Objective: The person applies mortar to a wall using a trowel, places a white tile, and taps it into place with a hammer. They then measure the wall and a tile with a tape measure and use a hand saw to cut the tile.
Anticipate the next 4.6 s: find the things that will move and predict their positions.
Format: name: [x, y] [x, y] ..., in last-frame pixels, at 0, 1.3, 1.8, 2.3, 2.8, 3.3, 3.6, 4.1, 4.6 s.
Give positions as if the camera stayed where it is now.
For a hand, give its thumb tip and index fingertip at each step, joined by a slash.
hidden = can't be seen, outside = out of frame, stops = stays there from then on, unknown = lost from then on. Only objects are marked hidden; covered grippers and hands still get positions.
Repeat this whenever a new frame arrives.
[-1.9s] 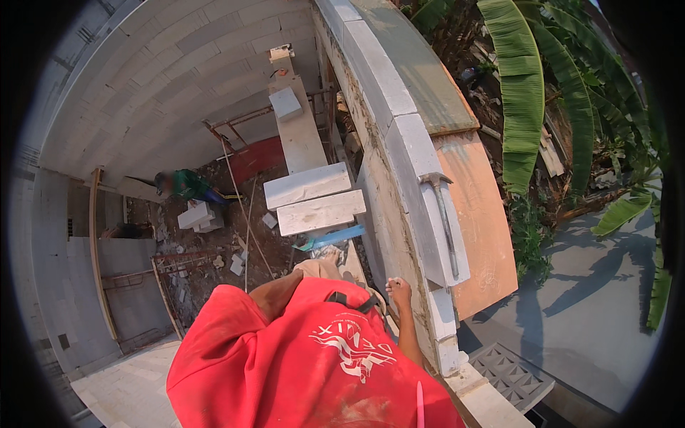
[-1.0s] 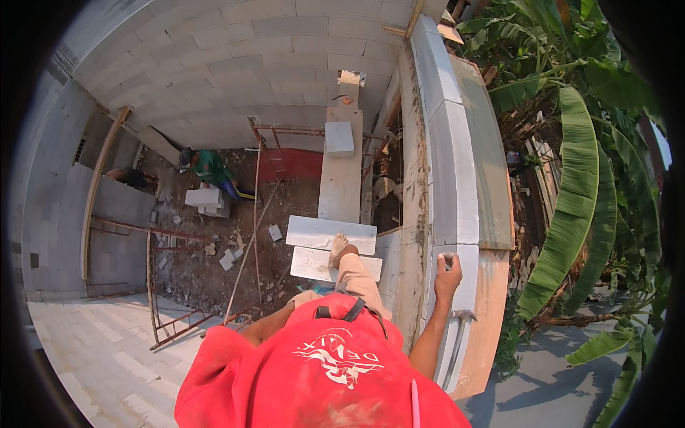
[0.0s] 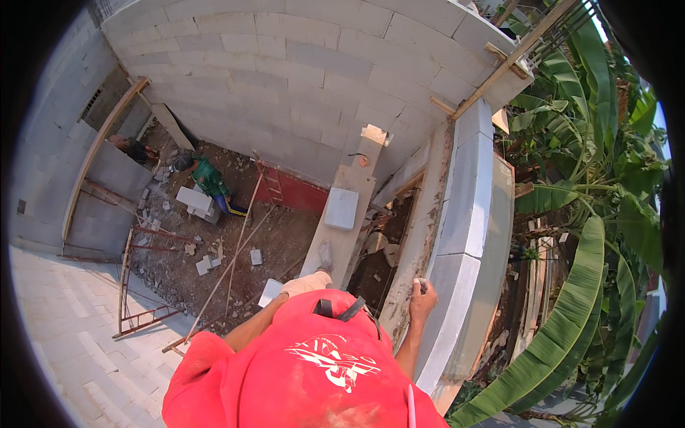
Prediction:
orange tape measure: [363, 162] [363, 162] [363, 163] [340, 193] [355, 161] [383, 160] [382, 159] [379, 170] [377, 191]
short white block: [341, 209] [341, 209] [341, 209] [338, 214] [333, 163] [365, 166] [367, 167] [364, 178] [351, 183]
left hand: [317, 285]/[319, 287] [335, 217]/[337, 228] [324, 230]/[332, 244] [322, 235]/[332, 249] [319, 171]/[313, 182] [359, 157]/[349, 157] [356, 160]/[347, 161] [354, 176]/[340, 176] [350, 191]/[339, 191]
right hand: [416, 281]/[415, 282] [381, 166]/[383, 163] [362, 170]/[369, 160] [338, 194]/[341, 197] [357, 160]/[355, 165] [389, 156]/[389, 164] [387, 155]/[387, 164] [384, 165]/[385, 174] [381, 187]/[381, 195]

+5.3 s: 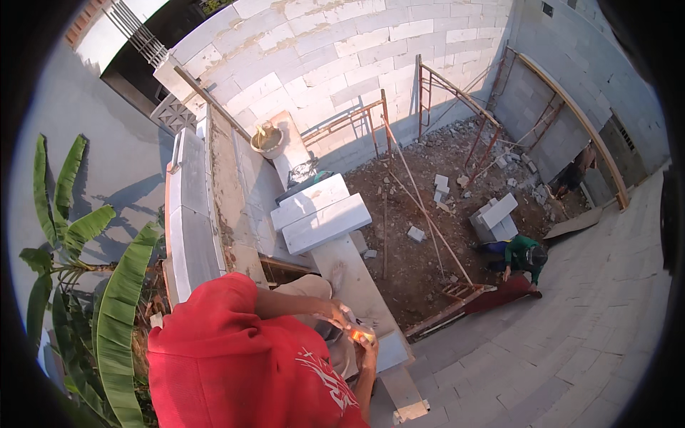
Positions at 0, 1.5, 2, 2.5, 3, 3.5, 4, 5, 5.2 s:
orange tape measure: [362, 336] [254, 149] [247, 126] [236, 122] [213, 157] [207, 155] [214, 156] [219, 156] [220, 156]
left hand: [350, 328]/[354, 323] [217, 163]/[224, 165] [243, 126]/[250, 126] [234, 121]/[240, 124] [228, 180]/[230, 182] [204, 165]/[210, 172] [203, 158]/[209, 167] stops
right hand: [360, 337]/[363, 325] [251, 137]/[252, 144] [241, 122]/[245, 128] [228, 112]/[232, 116] [212, 116]/[215, 117] stops

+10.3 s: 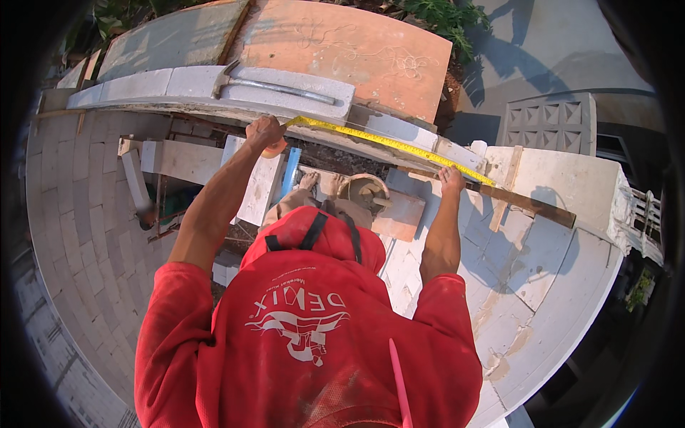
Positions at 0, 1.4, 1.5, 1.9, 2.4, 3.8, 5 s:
orange tape measure: [273, 146] [273, 147] [273, 147] [273, 147] [270, 162] [270, 186] [229, 199]
mortar bucket with trowel: [364, 195] [364, 195] [364, 195] [364, 195] [364, 195] [364, 195] [399, 213]
left hand: [284, 128]/[273, 128] [284, 128]/[274, 128] [284, 128]/[274, 127] [284, 129]/[274, 128] [287, 148]/[281, 148] [286, 181]/[289, 151] [242, 185]/[241, 178]
right hand: [454, 164]/[450, 164] [454, 165]/[450, 164] [454, 165]/[450, 164] [454, 165]/[451, 164] [443, 174]/[442, 172] [344, 201]/[343, 200] [381, 225]/[386, 231]

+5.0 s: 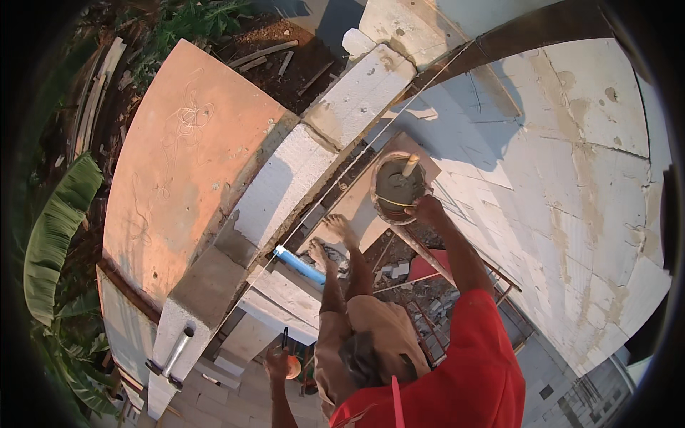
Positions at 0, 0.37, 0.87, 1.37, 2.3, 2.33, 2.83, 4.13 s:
orange tape measure: [290, 367] [303, 365] [326, 359] [362, 350] [358, 305] [357, 304] [349, 302] [344, 321]
mortar bucket with trowel: [400, 187] [421, 169] [416, 171] [394, 195] hidden hidden hidden hidden
long white notched block: [287, 293] [287, 293] [287, 293] [287, 293] [287, 293] [287, 293] [294, 294] [298, 304]
left hand: [283, 348]/[275, 343] [298, 348]/[291, 346] [318, 344]/[312, 342] [353, 345]/[353, 343] [350, 310]/[352, 308] [348, 310]/[351, 308] [344, 306]/[342, 304] [337, 326]/[336, 324]
right hand: [403, 212]/[414, 206] [429, 205]/[433, 193] [404, 211]/[406, 197] [332, 257]/[333, 246] [265, 254]/[263, 248] [261, 253]/[259, 247] [248, 249]/[249, 246] [244, 268]/[242, 256]

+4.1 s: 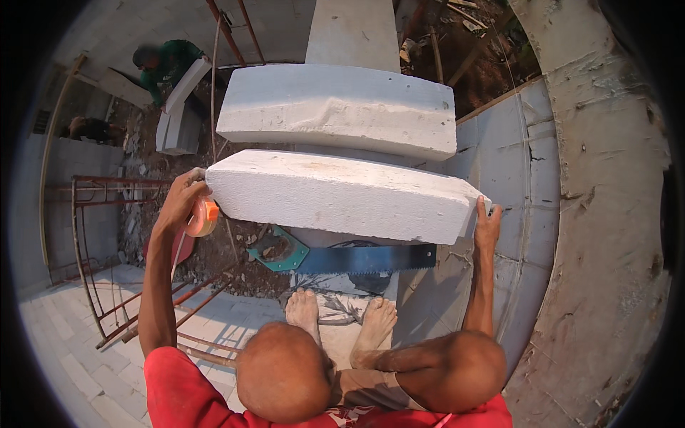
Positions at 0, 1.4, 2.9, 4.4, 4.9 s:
orange tape measure: [202, 216] [230, 247] [226, 280] [202, 243] [205, 226]
long white notched block: [342, 197] [347, 204] [347, 214] stops
left hand: [203, 190]/[210, 186] [223, 224]/[224, 215] [225, 259]/[214, 236] [225, 230]/[218, 233] [229, 213]/[222, 217]
right hand: [482, 197]/[483, 208] [476, 226]/[475, 231] [476, 234]/[484, 230] [464, 225]/[468, 218] [476, 223]/[477, 216]

